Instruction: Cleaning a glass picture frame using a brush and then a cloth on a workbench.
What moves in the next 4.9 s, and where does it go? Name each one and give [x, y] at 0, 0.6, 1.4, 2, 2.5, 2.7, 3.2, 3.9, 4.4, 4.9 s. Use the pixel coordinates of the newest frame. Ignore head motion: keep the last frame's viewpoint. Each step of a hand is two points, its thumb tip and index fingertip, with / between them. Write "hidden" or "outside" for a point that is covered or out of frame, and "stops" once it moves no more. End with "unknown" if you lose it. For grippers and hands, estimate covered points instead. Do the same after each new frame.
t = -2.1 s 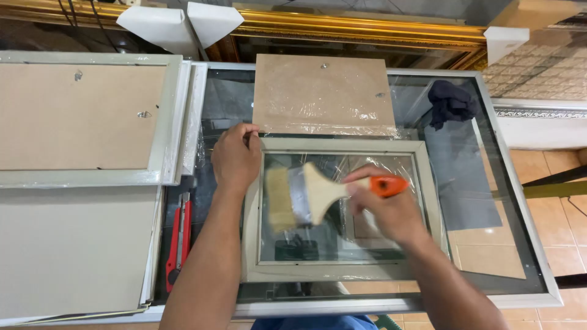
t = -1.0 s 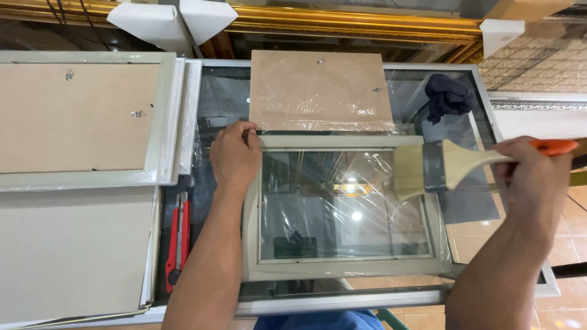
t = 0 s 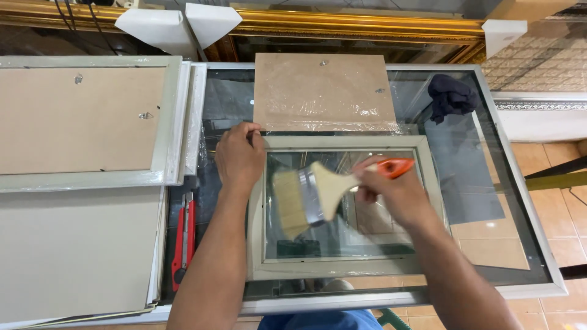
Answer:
wide paintbrush with orange-tipped wooden handle: [330, 190] [469, 133] [437, 268] [368, 221] [349, 222] [308, 163] [326, 235] [376, 175] [522, 193] [339, 192]
right hand: [363, 174]/[356, 173] [482, 158]/[494, 135] [457, 278]/[464, 269] [419, 229]/[409, 214] [395, 230]/[375, 214] [321, 203]/[316, 181] [356, 213]/[346, 207] [415, 180]/[410, 170] [574, 187]/[559, 187] [357, 187]/[356, 180]

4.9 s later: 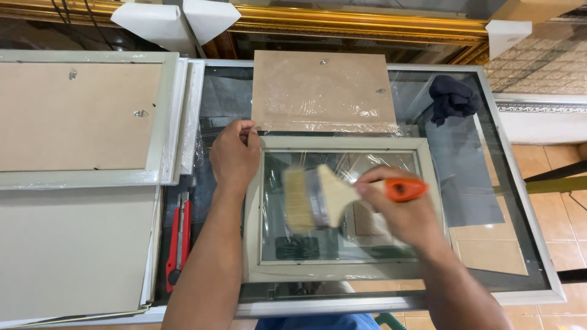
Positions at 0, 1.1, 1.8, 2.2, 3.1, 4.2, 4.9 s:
wide paintbrush with orange-tipped wooden handle: [338, 195] [413, 124] [528, 123] [426, 233] [306, 230] [322, 196] [343, 156]
left hand: [254, 134]/[254, 128] [253, 133]/[254, 126] [254, 133]/[255, 127] [254, 135]/[255, 127] [243, 128]/[249, 119] [258, 134]/[254, 125] [256, 133]/[256, 126]
right hand: [357, 191]/[355, 183] [435, 149]/[427, 159] [532, 139]/[548, 132] [477, 257]/[472, 244] [322, 279]/[316, 264] [353, 197]/[348, 190] [374, 159]/[369, 149]

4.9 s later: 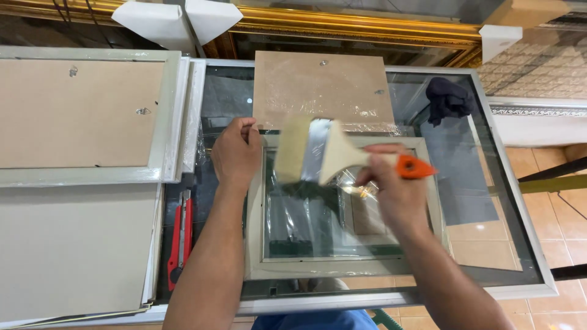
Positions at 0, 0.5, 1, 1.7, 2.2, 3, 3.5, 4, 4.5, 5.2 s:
wide paintbrush with orange-tipped wooden handle: [341, 156] [514, 126] [428, 217] [351, 169] [330, 201] [335, 197] [305, 223] [323, 218] [317, 180] [369, 225]
right hand: [371, 159]/[366, 149] [521, 139]/[530, 134] [466, 238]/[476, 234] [353, 209]/[351, 189] [367, 232]/[358, 218] [355, 167]/[349, 174] [316, 269]/[314, 254] [344, 198]/[340, 196] [337, 178]/[332, 170] [386, 246]/[385, 249]

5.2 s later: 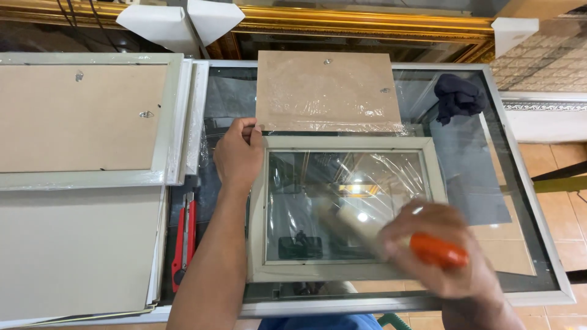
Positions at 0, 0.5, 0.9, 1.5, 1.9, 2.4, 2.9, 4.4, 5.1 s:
wide paintbrush with orange-tipped wooden handle: [371, 232] [472, 172] [325, 236] [389, 181] [457, 171] [321, 185] [415, 166] [382, 171] [376, 187]
right hand: [389, 254]/[388, 257] [511, 165]/[503, 163] [359, 223]/[349, 221] [416, 160]/[410, 164] [495, 152]/[494, 153] [338, 182]/[339, 177] [450, 151]/[443, 150] [416, 169]/[411, 157] [408, 177]/[401, 168]

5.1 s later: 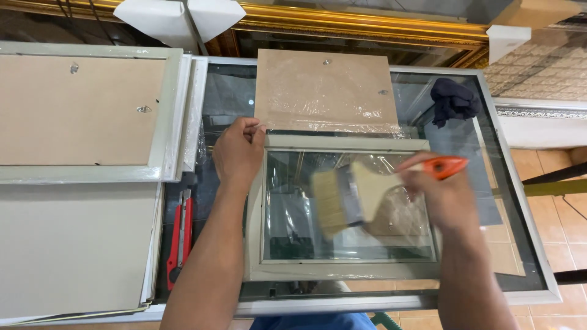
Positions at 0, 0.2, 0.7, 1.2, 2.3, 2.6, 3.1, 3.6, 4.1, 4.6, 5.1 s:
wide paintbrush with orange-tipped wooden handle: [376, 187] [338, 202] [389, 212] [475, 173] [322, 182] [466, 168] [339, 192] [361, 178] [476, 172] [411, 163] [333, 190]
right hand: [407, 178]/[401, 169] [367, 201]/[360, 189] [415, 185]/[411, 185] [530, 156]/[525, 155] [348, 181]/[345, 172] [512, 154]/[514, 153] [361, 185]/[360, 174] [390, 166]/[389, 163] [526, 157]/[526, 156] [441, 159]/[441, 152] [355, 189]/[355, 179]

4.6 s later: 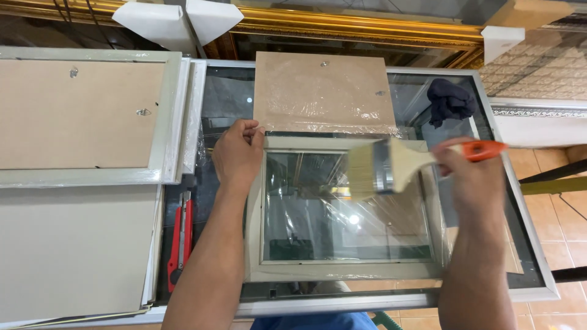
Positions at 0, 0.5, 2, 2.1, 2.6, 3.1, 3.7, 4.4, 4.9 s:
wide paintbrush with orange-tipped wooden handle: [408, 161] [332, 188] [321, 227] [336, 223] [525, 163] [387, 223] [423, 188] [319, 139] [317, 158]
left hand: [262, 133]/[257, 129] [264, 133]/[257, 129] [258, 133]/[254, 129] [258, 133]/[255, 130] [259, 130]/[253, 124] [394, 254]/[375, 235] [432, 205]/[423, 191] [328, 143]/[324, 135] [330, 155]/[327, 142]
right hand: [437, 156]/[437, 150] [353, 188]/[353, 177] [353, 229]/[341, 220] [368, 224]/[356, 215] [545, 179]/[528, 185] [412, 223]/[394, 169] [475, 123]/[425, 109] [424, 124]/[396, 127] [440, 121]/[401, 122]

